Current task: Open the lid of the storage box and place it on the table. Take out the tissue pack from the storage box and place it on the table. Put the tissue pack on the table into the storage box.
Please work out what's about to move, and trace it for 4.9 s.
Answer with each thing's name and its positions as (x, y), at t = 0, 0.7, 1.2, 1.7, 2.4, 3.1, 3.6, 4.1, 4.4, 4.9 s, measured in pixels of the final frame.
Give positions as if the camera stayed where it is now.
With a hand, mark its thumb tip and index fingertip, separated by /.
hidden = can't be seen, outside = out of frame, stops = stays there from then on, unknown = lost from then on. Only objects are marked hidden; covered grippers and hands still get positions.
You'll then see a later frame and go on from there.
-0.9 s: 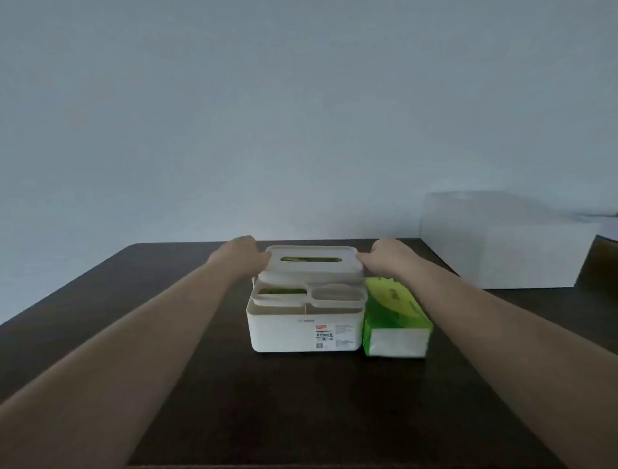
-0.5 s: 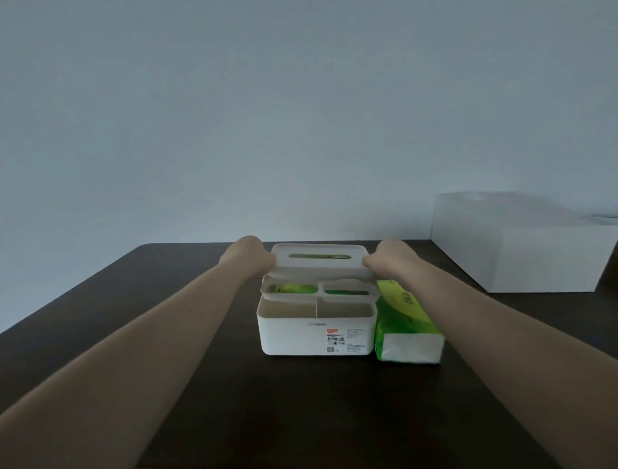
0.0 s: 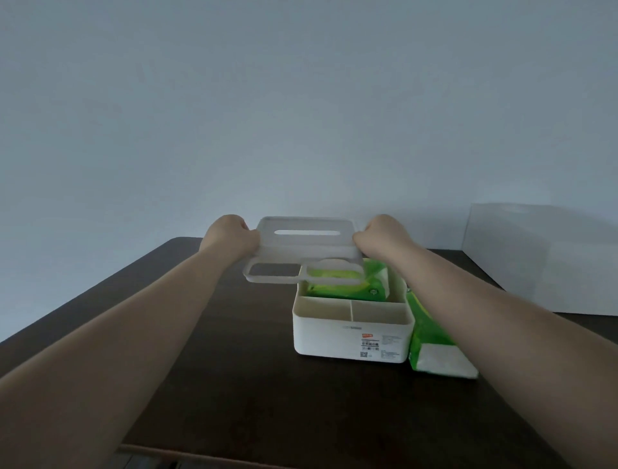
white slotted lid: (304, 249) (212, 294) (209, 310) (227, 303) stops
green tissue pack: (348, 281) (348, 281) (348, 281) (348, 281) (352, 279) (338, 229) (336, 254) (317, 258) stops
green tissue pack: (436, 340) (436, 340) (436, 340) (436, 340) (446, 335) (451, 333) (443, 305) (375, 255) (357, 276) (355, 276)
left hand: (249, 237)/(249, 242) (161, 296)/(159, 303) (160, 306)/(157, 309) (224, 265)/(222, 273) (317, 273)/(315, 279) (311, 224)/(313, 230) (313, 262)/(314, 263) (301, 274)/(302, 279) (287, 269)/(287, 273) (239, 271)/(244, 278)
right hand: (364, 241)/(370, 246) (271, 274)/(272, 277) (271, 294)/(268, 300) (306, 241)/(306, 250) (409, 298)/(428, 292) (413, 318)/(426, 281) (414, 294)/(424, 260) (365, 271)/(339, 226) (349, 292)/(320, 255) (301, 247)/(301, 247)

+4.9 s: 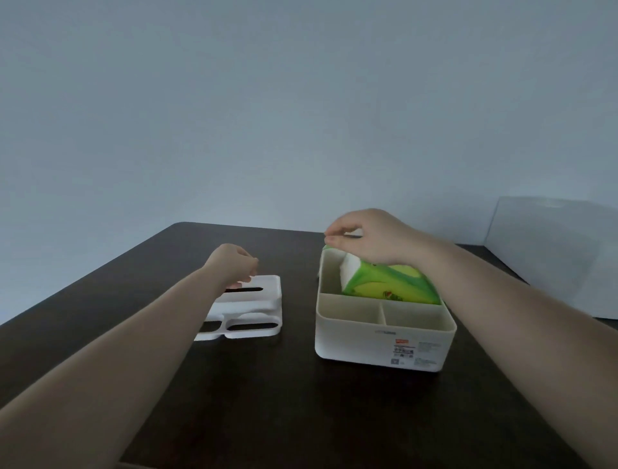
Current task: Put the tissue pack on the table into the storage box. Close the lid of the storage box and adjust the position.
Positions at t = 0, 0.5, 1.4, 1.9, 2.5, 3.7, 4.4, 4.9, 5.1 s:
white slotted lid: (241, 306) (218, 305) (330, 249) (387, 281) (386, 285) (382, 284) (384, 286) (385, 288) (389, 290)
left hand: (249, 261)/(255, 269) (181, 291)/(178, 299) (270, 229)/(268, 244) (323, 246)/(326, 257) (320, 255)/(333, 254) (322, 258)/(335, 250) (318, 266)/(316, 285) (328, 263)/(319, 283) (328, 292)/(322, 307)
right hand: (324, 238)/(322, 237) (257, 289)/(260, 282) (380, 231)/(386, 238) (431, 262)/(431, 272) (436, 270)/(429, 279) (430, 265)/(416, 263) (432, 271)/(428, 278) (425, 269)/(429, 278) (431, 311)/(431, 321)

